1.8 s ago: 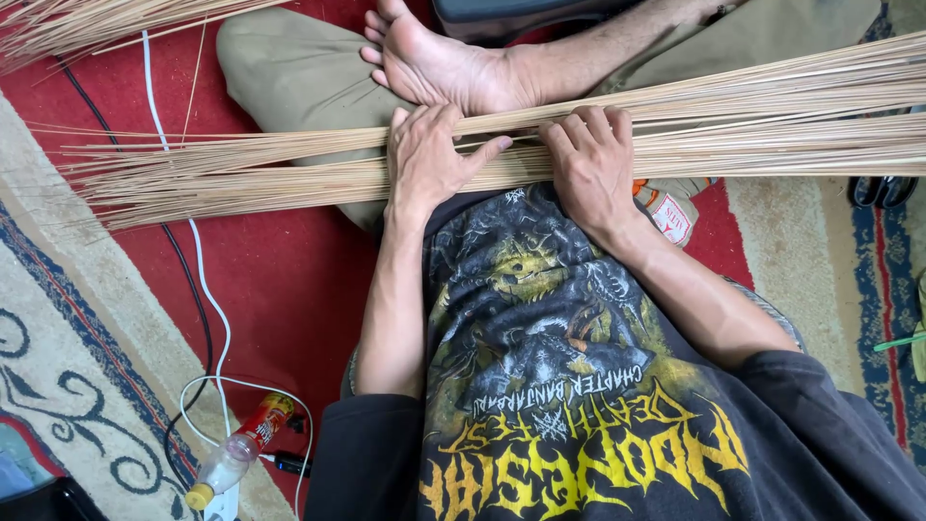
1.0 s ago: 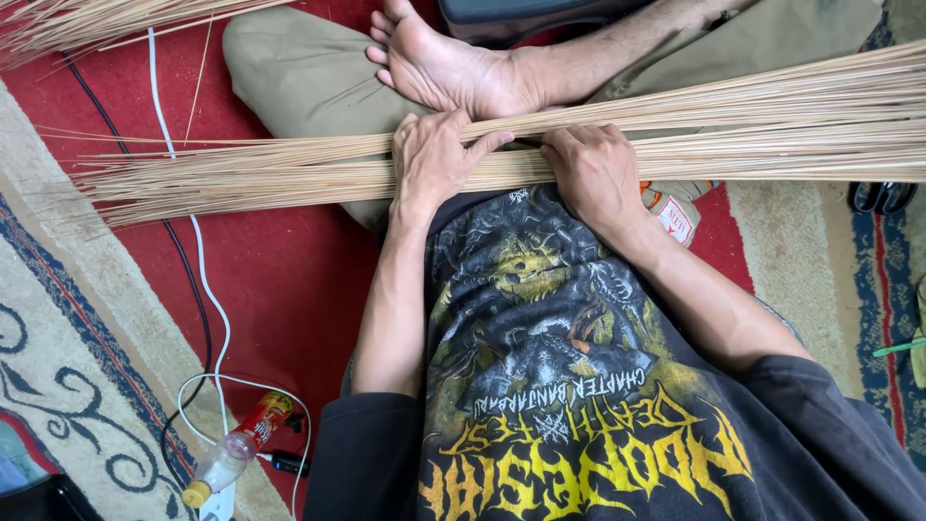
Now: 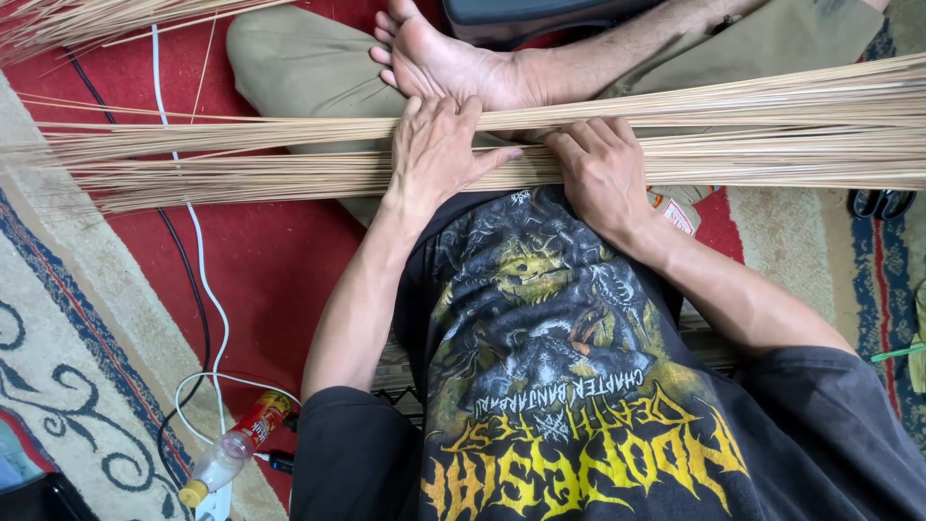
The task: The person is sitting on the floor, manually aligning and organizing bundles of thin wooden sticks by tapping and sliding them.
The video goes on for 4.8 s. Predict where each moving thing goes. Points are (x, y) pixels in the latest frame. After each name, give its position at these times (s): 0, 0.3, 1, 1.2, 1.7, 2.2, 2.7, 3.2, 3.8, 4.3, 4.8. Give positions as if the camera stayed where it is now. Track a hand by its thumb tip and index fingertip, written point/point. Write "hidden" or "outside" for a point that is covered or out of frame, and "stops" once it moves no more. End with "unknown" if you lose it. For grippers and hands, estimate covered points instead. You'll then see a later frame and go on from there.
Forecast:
thick bundle of thin wooden sticks: (506, 119) (504, 115) (506, 124) (507, 124) (505, 128) (505, 107) (507, 112) (508, 113) (509, 95) stops
left hand: (519, 148)/(467, 111) (523, 147)/(470, 106) (515, 137)/(463, 132) (513, 135)/(462, 134) (508, 145)/(457, 125) (420, 123)/(404, 116) (456, 124)/(422, 125) (466, 136)/(429, 121) (467, 122)/(430, 92) (488, 133)/(470, 132) (491, 153)/(482, 158)
right hand: (558, 148)/(548, 132) (560, 148)/(552, 134) (557, 144)/(550, 124) (556, 137)/(552, 128) (576, 115)/(582, 108) (645, 91)/(651, 94) (633, 106)/(640, 90) (601, 138)/(622, 90) (621, 111)/(621, 73) (608, 115)/(620, 91) (603, 148)/(607, 143)

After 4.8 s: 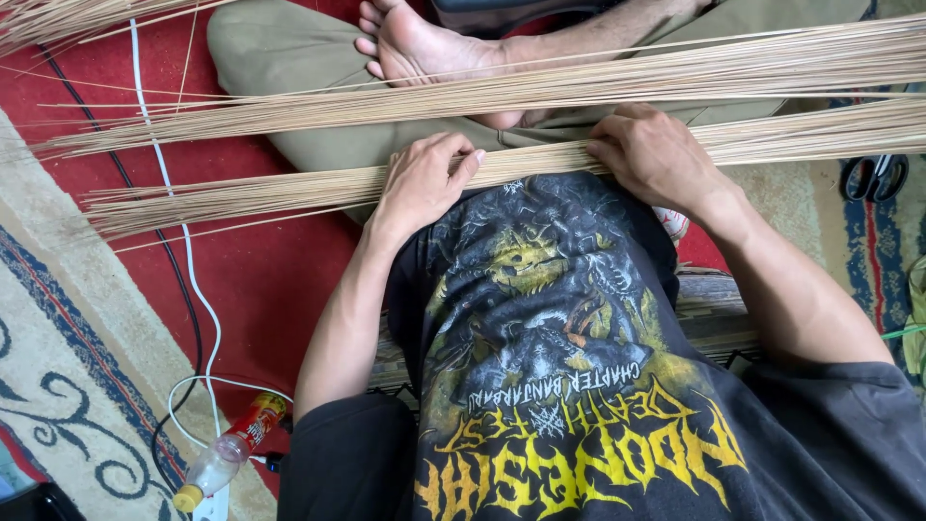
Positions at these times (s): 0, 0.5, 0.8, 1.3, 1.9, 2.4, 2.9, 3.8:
single thin wooden stick: hidden hidden hidden (520, 127) (518, 66) (517, 64) hidden hidden
left hand: (480, 155)/(472, 159) (479, 153)/(474, 151) (480, 147)/(473, 148) (472, 133)/(466, 121) (423, 104)/(425, 86) (422, 101)/(420, 89) (450, 140)/(447, 130) (453, 143)/(449, 143)
right hand: (593, 147)/(597, 142) (603, 143)/(607, 139) (604, 139)/(608, 139) (609, 116)/(614, 119) (622, 74)/(620, 75) (609, 71)/(612, 70) (599, 101)/(608, 99) (596, 145)/(601, 141)

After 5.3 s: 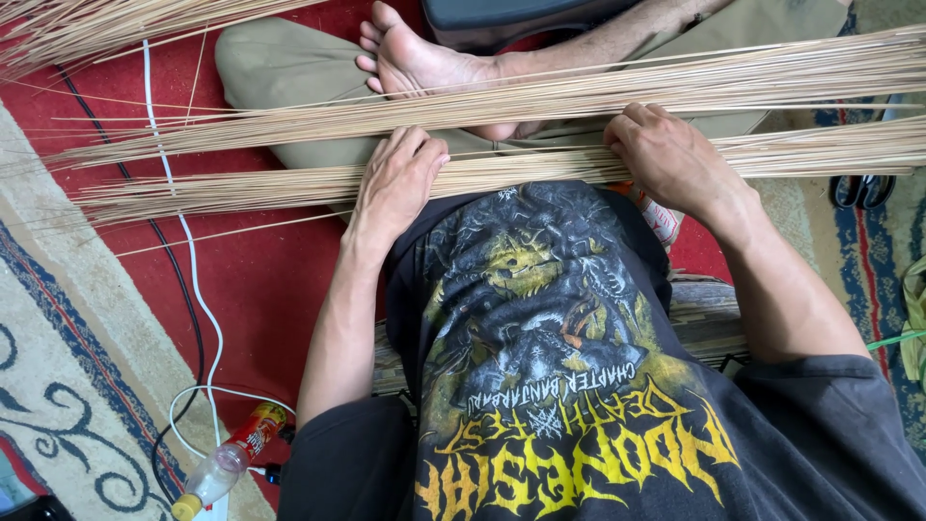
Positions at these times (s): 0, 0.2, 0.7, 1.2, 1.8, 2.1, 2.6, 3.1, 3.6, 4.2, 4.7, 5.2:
single thin wooden stick: hidden hidden (520, 134) (522, 138) (523, 130) (522, 120) (519, 78) (517, 77) hidden hidden hidden hidden
left hand: (446, 155)/(446, 155) (443, 155)/(437, 157) (411, 144)/(413, 140) (409, 138)/(410, 132) (406, 137)/(407, 131) (401, 134)/(402, 123) (391, 123)/(391, 111) (393, 126)/(387, 106) (448, 192)/(422, 172) (442, 211)/(426, 204) (432, 210)/(423, 204) (433, 211)/(427, 201)
right hand: (615, 146)/(621, 147) (618, 144)/(622, 148) (639, 124)/(639, 124) (650, 142)/(662, 149) (660, 185)/(663, 129) (657, 134)/(663, 107) (656, 90)/(658, 87) (656, 92)/(658, 80) (627, 151)/(629, 120) (616, 170)/(616, 159) (621, 170)/(624, 165) (626, 162)/(634, 164)

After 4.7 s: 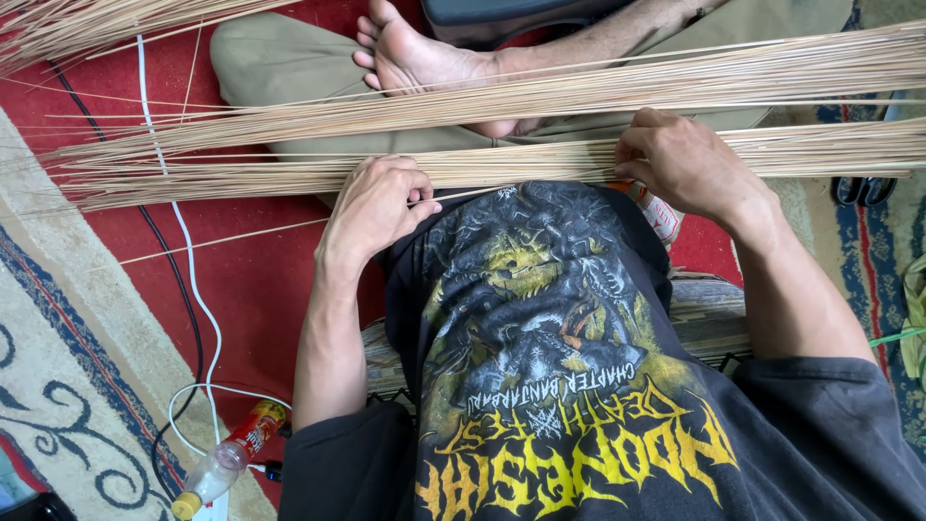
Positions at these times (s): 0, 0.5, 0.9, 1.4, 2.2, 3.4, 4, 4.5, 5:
bundle of thin wooden sticks: (499, 165) (499, 165) (499, 165) (499, 165) (499, 165) (508, 184) stops
single thin wooden stick: hidden hidden (519, 149) (515, 130) (504, 88) hidden hidden hidden hidden
left hand: (432, 208)/(423, 202) (433, 209)/(428, 199) (429, 189)/(420, 182) (405, 151)/(413, 132) (405, 130)/(402, 126) (454, 172)/(461, 166) (451, 177)/(455, 170) stops
right hand: (623, 167)/(626, 162) (628, 159)/(636, 161) (632, 151)/(643, 146) (629, 125)/(633, 122) (610, 115)/(617, 105) (601, 169)/(603, 167) (603, 170)/(606, 166) stops

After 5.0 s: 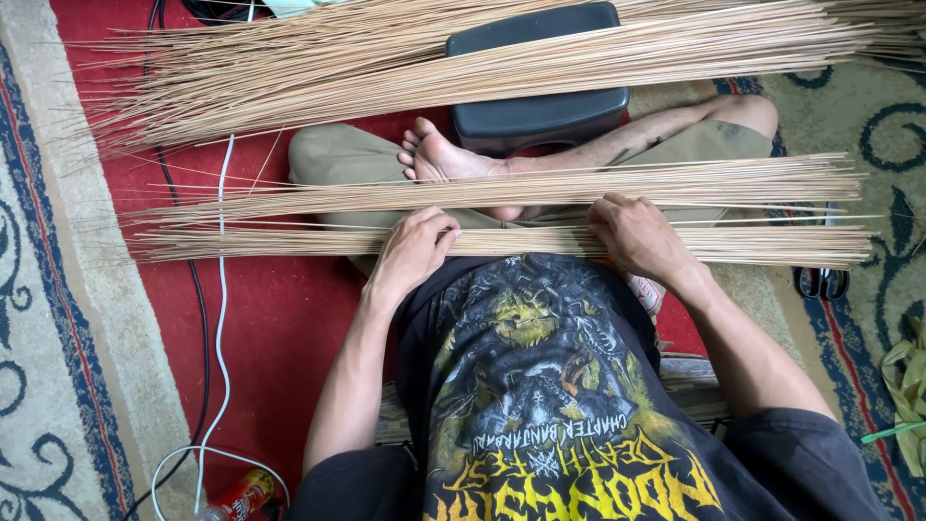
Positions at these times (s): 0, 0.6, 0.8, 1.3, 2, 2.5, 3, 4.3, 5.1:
single thin wooden stick: (521, 226) (522, 223) (522, 216) (519, 202) (521, 199) (522, 187) hidden hidden hidden
left hand: (455, 234)/(458, 230) (474, 226)/(472, 224) (447, 221)/(451, 217) (432, 209)/(429, 206) (427, 199)/(419, 196) (422, 196)/(417, 195) (423, 199)/(415, 195) (458, 231)/(460, 231) (457, 233)/(458, 230)
right hand: (591, 229)/(596, 226) (594, 223)/(596, 222) (607, 217)/(607, 213) (611, 206)/(605, 202) (607, 200)/(612, 195) (598, 195)/(607, 191) (596, 198)/(606, 193) (578, 230)/(579, 228) (582, 230)/(582, 226)

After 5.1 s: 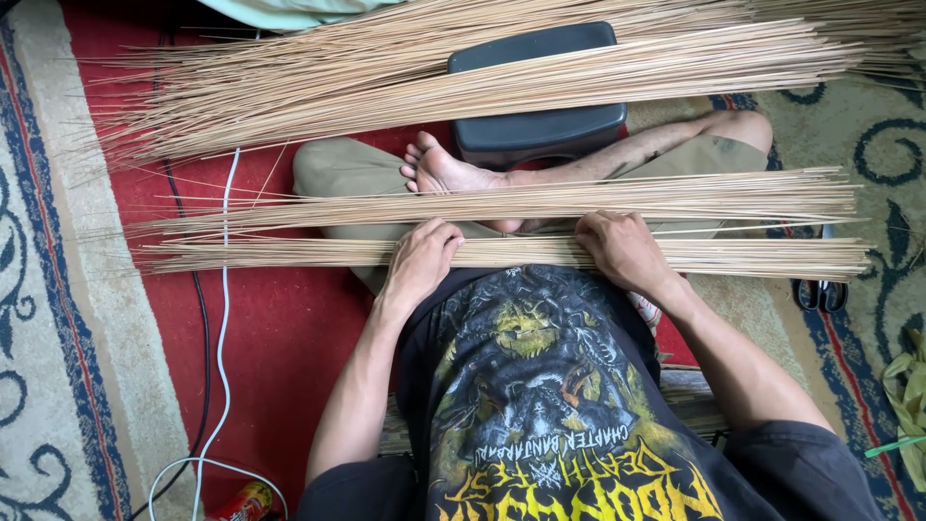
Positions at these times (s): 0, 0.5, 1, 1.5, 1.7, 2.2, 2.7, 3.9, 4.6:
single thin wooden stick: (521, 237) (521, 235) (521, 228) (521, 211) (522, 207) (521, 202) hidden hidden hidden
left hand: (459, 241)/(460, 239) (461, 233)/(457, 234) (457, 229)/(450, 230) (436, 214)/(431, 215) (431, 211)/(428, 210) (419, 206)/(418, 204) (413, 205)/(411, 203) (467, 233)/(465, 225) (459, 227)/(464, 224)
right hand: (582, 239)/(582, 236) (580, 240)/(582, 235) (586, 233)/(587, 228) (602, 213)/(597, 211) (605, 208)/(598, 206) (603, 199)/(598, 199) (595, 198)/(594, 196) (572, 230)/(573, 226) (572, 233)/(575, 228)

